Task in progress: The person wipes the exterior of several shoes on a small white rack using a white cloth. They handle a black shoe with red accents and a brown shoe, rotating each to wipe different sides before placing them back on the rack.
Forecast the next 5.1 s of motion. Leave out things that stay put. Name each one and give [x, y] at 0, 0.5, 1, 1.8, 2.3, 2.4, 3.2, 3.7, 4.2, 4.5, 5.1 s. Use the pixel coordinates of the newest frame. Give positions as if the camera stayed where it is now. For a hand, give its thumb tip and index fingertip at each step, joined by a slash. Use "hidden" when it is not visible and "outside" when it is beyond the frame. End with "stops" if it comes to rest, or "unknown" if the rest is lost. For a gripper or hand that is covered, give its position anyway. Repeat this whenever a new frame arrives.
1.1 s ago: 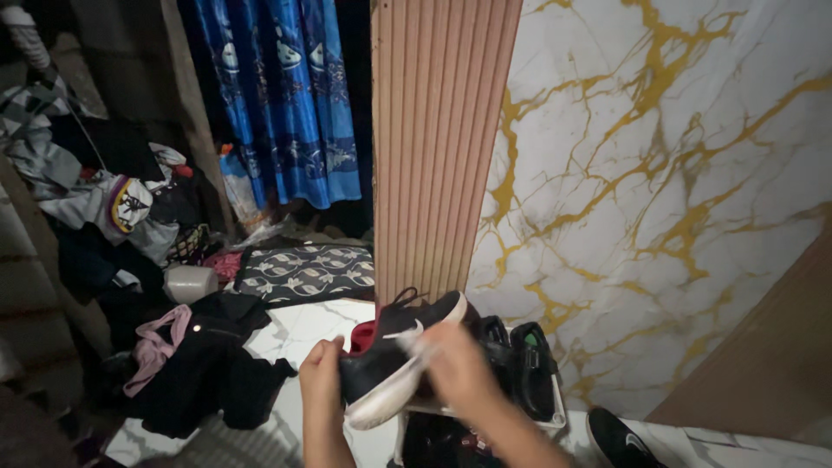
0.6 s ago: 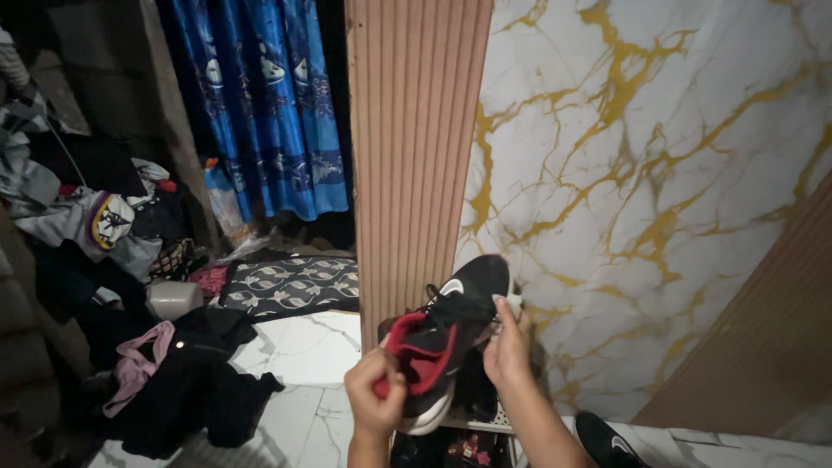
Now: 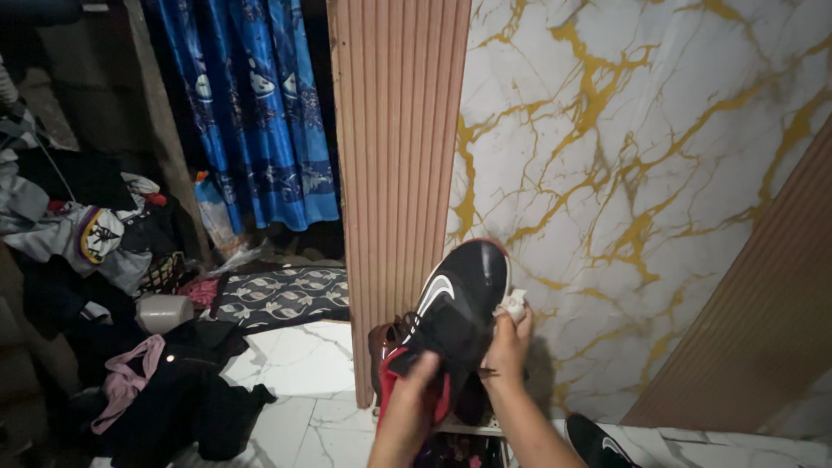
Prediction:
black sneaker with red accents: [452, 319] [440, 334] [409, 330] [407, 357] [416, 362] [413, 362] [434, 352] [438, 323] [454, 341] [446, 337] [379, 324]
small white cloth: [514, 306] [515, 290] [447, 323] [434, 332] [455, 311] [449, 315] [493, 290] [434, 326] [519, 286] [498, 293] [408, 376]
left hand: [424, 355]/[439, 348] [441, 381]/[443, 379] [440, 377]/[437, 364] [455, 407]/[460, 399] [459, 404]/[460, 396] [460, 403]/[460, 395] [459, 397]/[447, 376] [445, 381]/[441, 361] [442, 390]/[439, 369] [430, 384]/[429, 374] [362, 355]/[379, 333]
right hand: [502, 311]/[512, 295] [513, 298]/[523, 285] [457, 332]/[451, 320] [448, 338]/[437, 326] [461, 318]/[457, 303] [455, 323]/[451, 308] [497, 299]/[496, 286] [444, 333]/[432, 322] [528, 296]/[527, 281] [503, 305]/[508, 290] [415, 379]/[415, 367]

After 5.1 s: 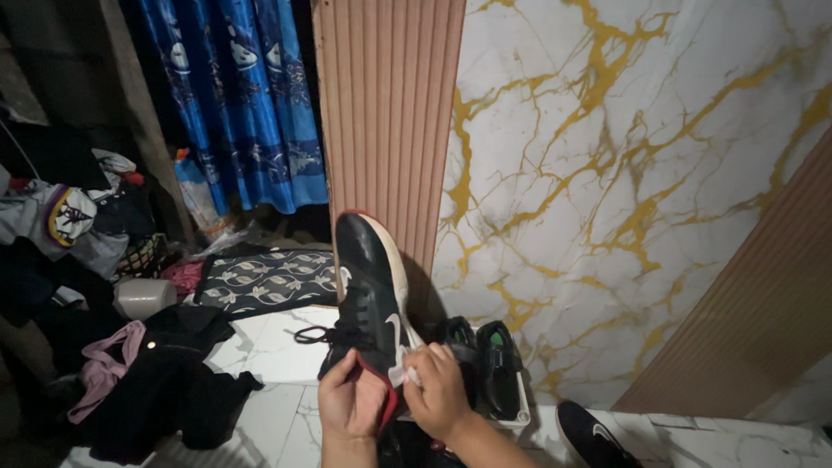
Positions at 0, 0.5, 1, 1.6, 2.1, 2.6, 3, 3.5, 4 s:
black sneaker with red accents: [370, 316] [424, 327] [390, 328] [440, 347] [429, 339] [452, 350] [448, 356] [430, 337] [438, 331]
small white cloth: [403, 373] [460, 305] [415, 344] [489, 292] [461, 312] [516, 282] [515, 284] [486, 299] [519, 289]
left hand: [353, 350]/[371, 325] [389, 363]/[418, 344] [361, 353]/[380, 332] [403, 372]/[430, 366] [396, 361]/[416, 350] [413, 386]/[427, 381] [407, 392]/[424, 383] [420, 381]/[424, 366] [430, 396]/[426, 383]
right hand: [410, 376]/[411, 364] [460, 307]/[465, 302] [419, 353]/[424, 342] [483, 292]/[491, 289] [454, 317]/[463, 311] [511, 283]/[521, 281] [510, 283]/[515, 279] [488, 297]/[488, 292] [515, 281]/[522, 284]

